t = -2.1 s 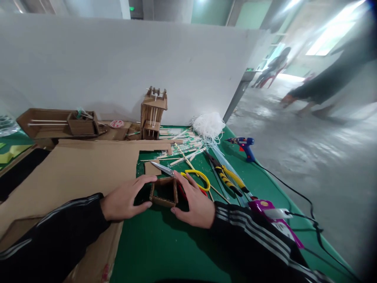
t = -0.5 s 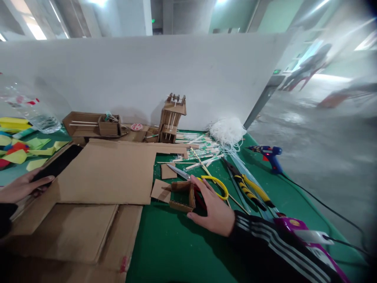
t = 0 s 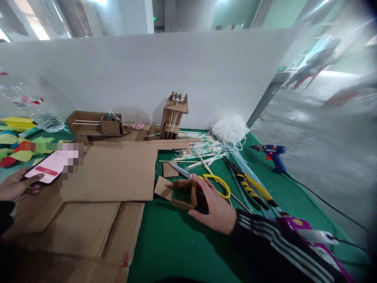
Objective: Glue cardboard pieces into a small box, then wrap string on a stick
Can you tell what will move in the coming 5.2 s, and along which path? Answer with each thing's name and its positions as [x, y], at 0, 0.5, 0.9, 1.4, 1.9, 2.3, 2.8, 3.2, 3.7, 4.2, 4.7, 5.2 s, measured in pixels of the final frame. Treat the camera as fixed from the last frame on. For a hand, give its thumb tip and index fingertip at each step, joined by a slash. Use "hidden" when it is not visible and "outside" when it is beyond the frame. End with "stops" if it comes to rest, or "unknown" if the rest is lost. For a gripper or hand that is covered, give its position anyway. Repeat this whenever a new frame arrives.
smartphone: [52, 166] [56, 159] [56, 164] stops
small square cardboard panel with tape stripe: [164, 188] [164, 188] [164, 188] [168, 190] [168, 191] [167, 191] [167, 192] [167, 188] [170, 193] stops
left hand: [48, 165]/[43, 169] [80, 167]/[76, 157] [168, 197]/[172, 184] [169, 193]/[175, 187] [170, 200]/[176, 184] [167, 202]/[172, 182] [164, 198]/[171, 184] [165, 196]/[167, 176] [165, 203]/[173, 177] [167, 205]/[175, 178] [168, 206]/[176, 185] [167, 206]/[177, 181]

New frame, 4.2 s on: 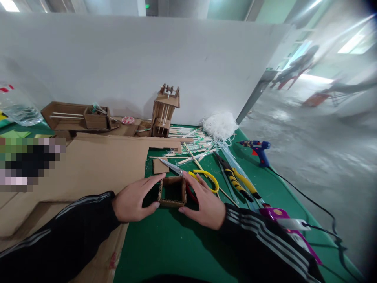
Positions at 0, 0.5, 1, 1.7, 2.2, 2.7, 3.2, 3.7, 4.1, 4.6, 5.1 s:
left hand: [156, 202]/[164, 174] [157, 203]/[166, 181] [156, 203]/[166, 178] [156, 206]/[167, 178] [156, 202]/[166, 175] [156, 203]/[164, 183] [156, 205]/[166, 181] [157, 203]/[167, 178] [156, 204]/[165, 174] stops

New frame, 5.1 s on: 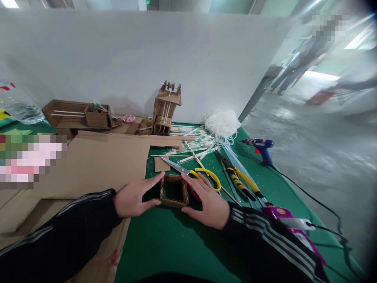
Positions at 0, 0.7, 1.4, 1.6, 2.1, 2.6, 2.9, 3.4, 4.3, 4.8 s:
small partly built cardboard box: [175, 191] [175, 192] [175, 192] [174, 192] [172, 193] [172, 192] [173, 192] [174, 192] [180, 190] [185, 196]
left hand: [160, 200]/[164, 171] [159, 201]/[166, 172] [159, 201]/[166, 172] [159, 201]/[165, 172] [158, 199]/[166, 172] [159, 200]/[166, 172] [156, 199]/[167, 173] [159, 204]/[167, 176] [165, 204]/[162, 180] [166, 206]/[168, 186]
right hand: [184, 207]/[181, 173] [184, 207]/[181, 174] [184, 207]/[182, 173] [184, 207]/[182, 173] [186, 205]/[181, 173] [178, 213]/[181, 172] [179, 208]/[181, 173] [182, 207]/[181, 173] [182, 205]/[184, 170] [177, 210]/[182, 176]

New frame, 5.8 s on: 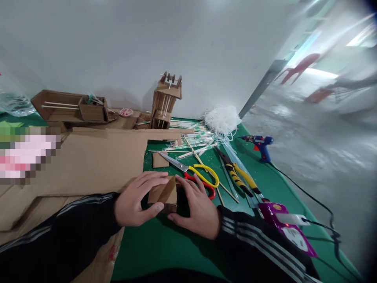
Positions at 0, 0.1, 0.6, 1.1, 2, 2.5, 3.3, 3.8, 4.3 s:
small square cardboard panel with tape stripe: [164, 192] [160, 186] [163, 197] [163, 202] [164, 203] [164, 204] [169, 201] [166, 202] [165, 204]
left hand: [161, 203]/[168, 181] [158, 196]/[163, 176] [164, 210]/[165, 186] [163, 218]/[169, 190] [164, 222]/[174, 186] [163, 220]/[174, 198] [165, 211]/[180, 200] [170, 216]/[175, 201] [172, 220]/[174, 201]
right hand: [169, 216]/[174, 176] [167, 218]/[176, 175] [168, 227]/[174, 178] [172, 224]/[173, 189] [172, 227]/[173, 188] [171, 227]/[172, 187] [173, 230]/[177, 181] [173, 230]/[179, 186] [170, 230]/[175, 188]

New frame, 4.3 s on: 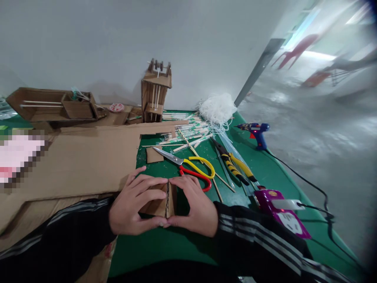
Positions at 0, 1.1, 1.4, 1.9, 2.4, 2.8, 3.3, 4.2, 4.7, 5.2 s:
left hand: [164, 216]/[165, 197] [164, 213]/[165, 194] [163, 214]/[166, 194] [154, 213]/[166, 192] [166, 230]/[157, 181] [161, 236]/[148, 188] [147, 210]/[156, 186] [161, 213]/[162, 179] [161, 212]/[158, 173] [160, 212]/[165, 183]

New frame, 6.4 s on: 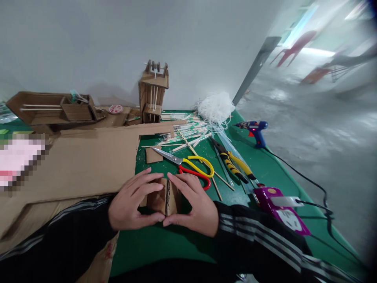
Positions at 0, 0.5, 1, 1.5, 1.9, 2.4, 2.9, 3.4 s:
left hand: [161, 213]/[161, 186] [159, 212]/[164, 189] [162, 213]/[164, 192] [162, 216]/[163, 192] [162, 215]/[161, 191] [164, 216]/[155, 197] stops
right hand: [163, 227]/[167, 174] [160, 228]/[165, 177] [160, 230]/[168, 183] [160, 228]/[170, 193] [163, 218]/[169, 192] stops

